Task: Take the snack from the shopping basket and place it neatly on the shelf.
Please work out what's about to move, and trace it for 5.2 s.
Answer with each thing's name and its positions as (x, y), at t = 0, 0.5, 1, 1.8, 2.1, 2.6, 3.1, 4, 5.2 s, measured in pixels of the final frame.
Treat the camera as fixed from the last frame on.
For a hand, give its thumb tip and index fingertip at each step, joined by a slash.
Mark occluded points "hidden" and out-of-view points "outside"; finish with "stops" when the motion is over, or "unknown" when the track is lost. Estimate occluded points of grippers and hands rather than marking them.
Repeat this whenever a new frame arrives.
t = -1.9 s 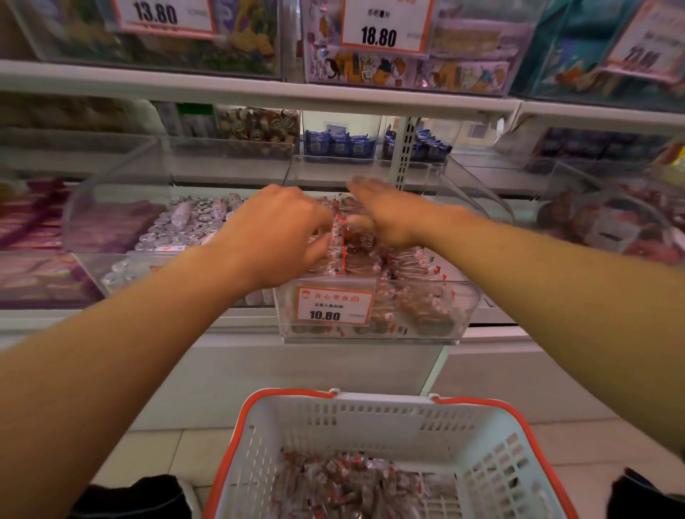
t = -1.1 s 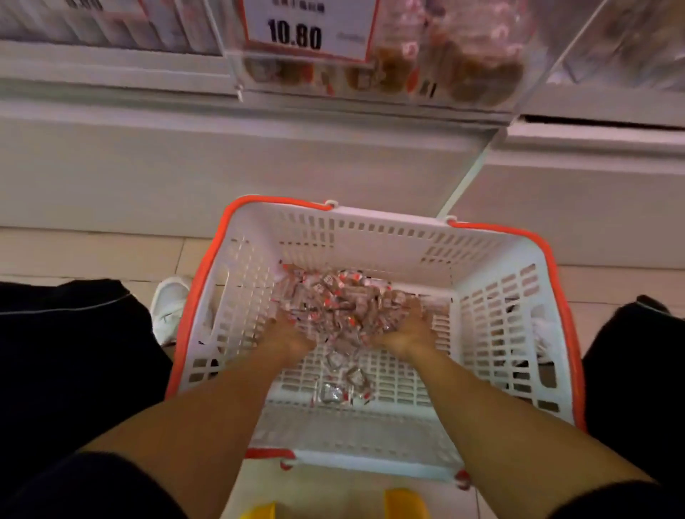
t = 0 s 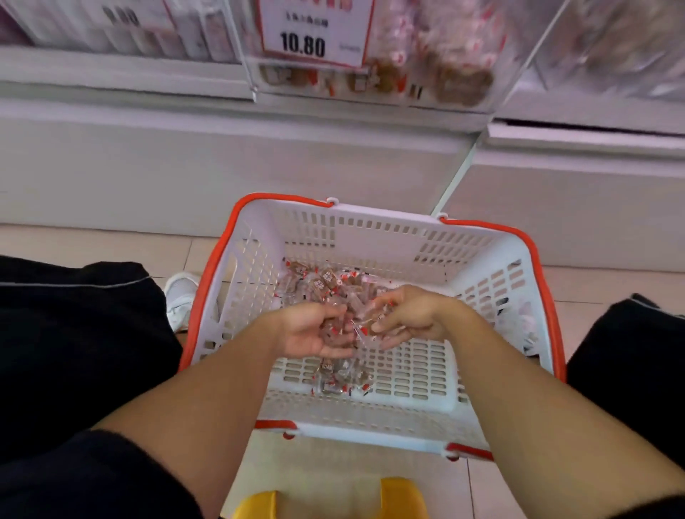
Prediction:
bunch of clear-wrapped brown snacks: (353, 324) (388, 137) (414, 54) outside outside outside stops
left hand: (349, 315)/(355, 320) (417, 55)/(440, 138) (472, 29)/(472, 108) outside outside outside outside (344, 304)/(312, 288) (330, 308)/(328, 312)
right hand: (374, 333)/(364, 320) (426, 160)/(420, 121) (441, 95)/outside outside outside outside outside (349, 303)/(393, 283) (366, 295)/(363, 294)

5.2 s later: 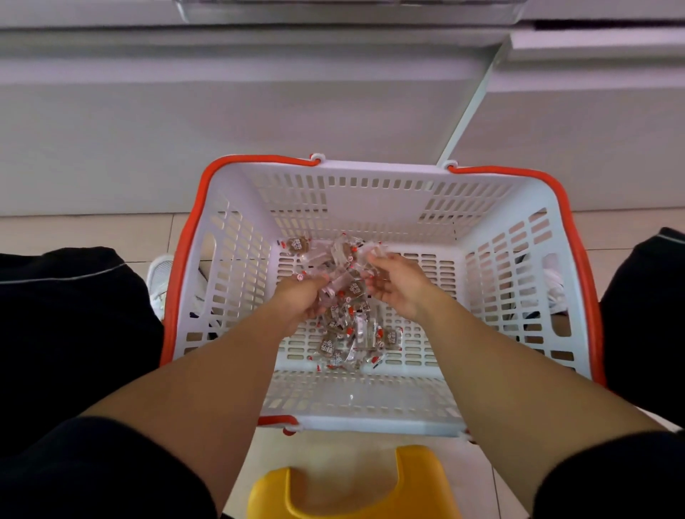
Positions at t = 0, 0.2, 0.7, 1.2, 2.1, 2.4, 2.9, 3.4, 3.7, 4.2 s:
bunch of clear-wrapped brown snacks: (342, 273) (345, 274) (347, 262) outside outside outside outside outside outside outside
left hand: (328, 279)/(327, 283) (335, 279)/(338, 278) (354, 228)/(370, 264) unknown
right hand: (367, 262)/(364, 260) (354, 269)/(354, 272) (374, 270)/(362, 249) outside outside outside outside outside outside unknown

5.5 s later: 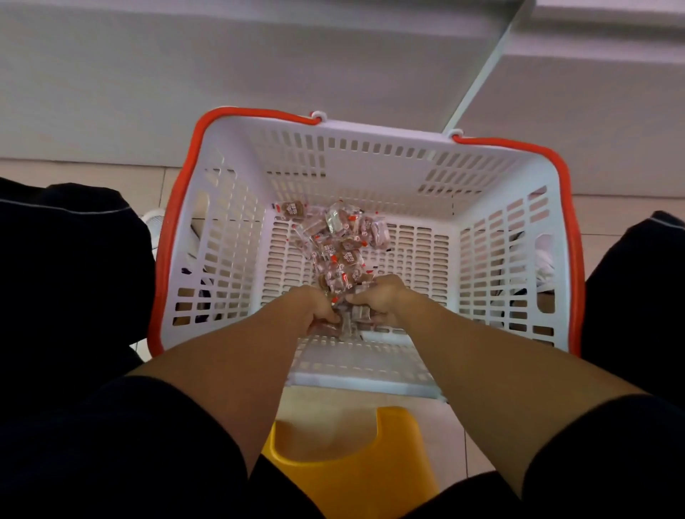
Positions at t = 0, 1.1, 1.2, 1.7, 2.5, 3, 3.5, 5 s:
bunch of clear-wrapped brown snacks: (345, 318) outside outside outside outside outside outside hidden
left hand: (335, 325)/(332, 323) outside outside unknown

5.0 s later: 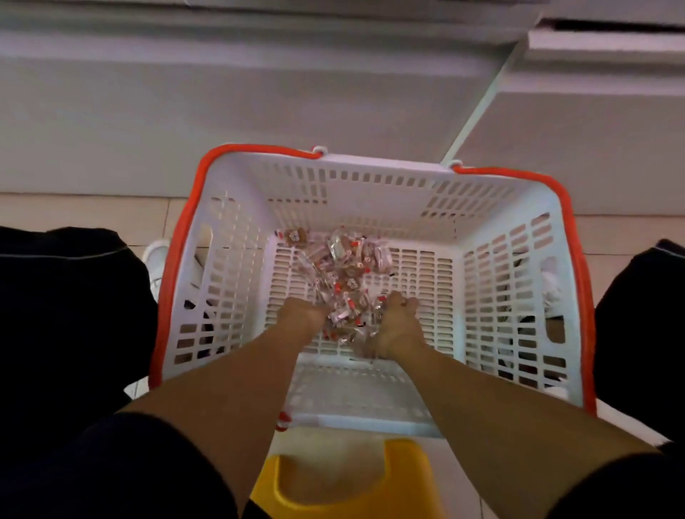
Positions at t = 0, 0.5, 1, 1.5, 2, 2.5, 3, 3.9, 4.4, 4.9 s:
bunch of clear-wrapped brown snacks: (351, 319) (350, 314) (364, 321) outside hidden hidden hidden hidden outside outside
left hand: (339, 302)/(316, 320) (344, 305)/(334, 311) (351, 317)/(348, 314) outside unknown
right hand: (354, 347)/(389, 303) (354, 328)/(365, 302) (378, 321)/(389, 318) outside unknown

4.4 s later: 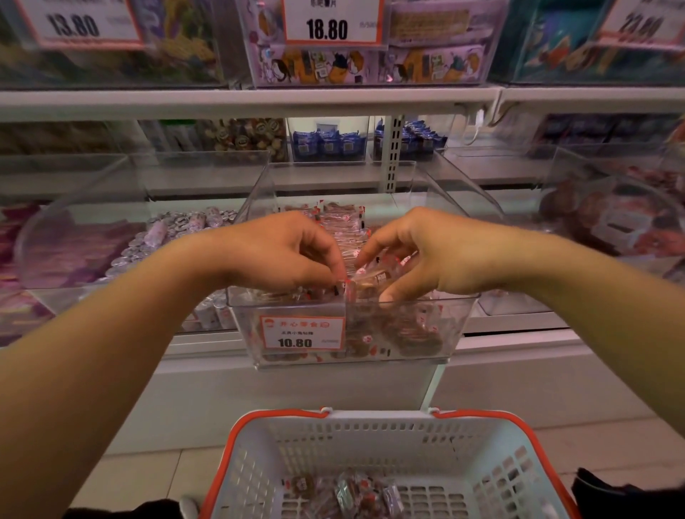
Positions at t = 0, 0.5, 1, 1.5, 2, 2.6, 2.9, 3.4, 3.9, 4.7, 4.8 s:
bunch of clear-wrapped brown snacks: (371, 278) (366, 276) (355, 273) stops
left hand: (334, 283)/(347, 286) (349, 282)/(356, 296) (341, 301)/(344, 293) (334, 300)/(349, 292) (351, 265)/(347, 286) (348, 293)/(346, 291) (350, 298)/(344, 291) (355, 292)/(355, 294) (328, 305)/(346, 300) (331, 294)/(340, 292) (343, 282)/(346, 286)
right hand: (378, 307)/(354, 266) (387, 294)/(365, 278) (363, 306)/(372, 297) (385, 300)/(390, 298) (358, 299)/(378, 297) (377, 303)/(383, 283) (385, 309)/(377, 278) (367, 293)/(371, 298) (374, 305)/(377, 303) (363, 296)/(369, 299) (366, 303)/(378, 301)

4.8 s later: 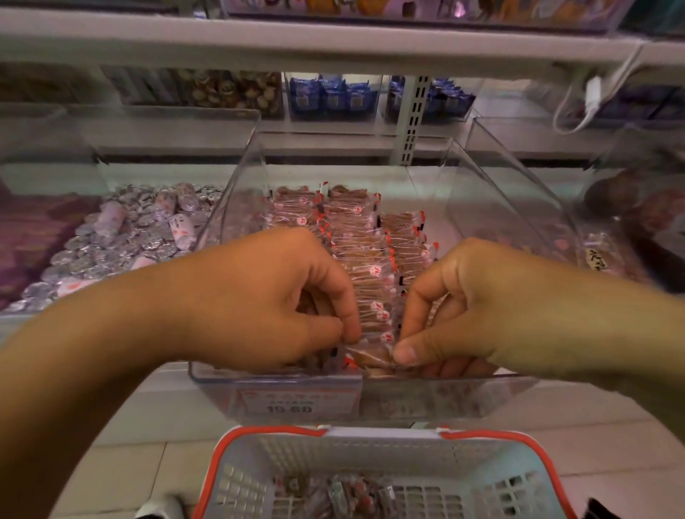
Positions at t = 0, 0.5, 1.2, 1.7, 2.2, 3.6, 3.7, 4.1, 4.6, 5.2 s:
single clear-wrapped brown snack: (370, 357) (390, 351) (447, 207) (402, 213) (401, 208) (401, 208) (401, 208) hidden hidden hidden
left hand: (361, 333)/(365, 343) (374, 350)/(370, 350) (391, 368)/(336, 363) (382, 364)/(394, 279) (390, 344)/(395, 283) (389, 398)/(337, 431) (398, 502)/outside outside outside outside
right hand: (393, 370)/(411, 366) (405, 410)/(406, 336) (471, 213)/(476, 211) (418, 205)/(414, 198) (420, 191)/(423, 183) (503, 360)/(466, 339) (450, 480)/(433, 456) outside outside outside

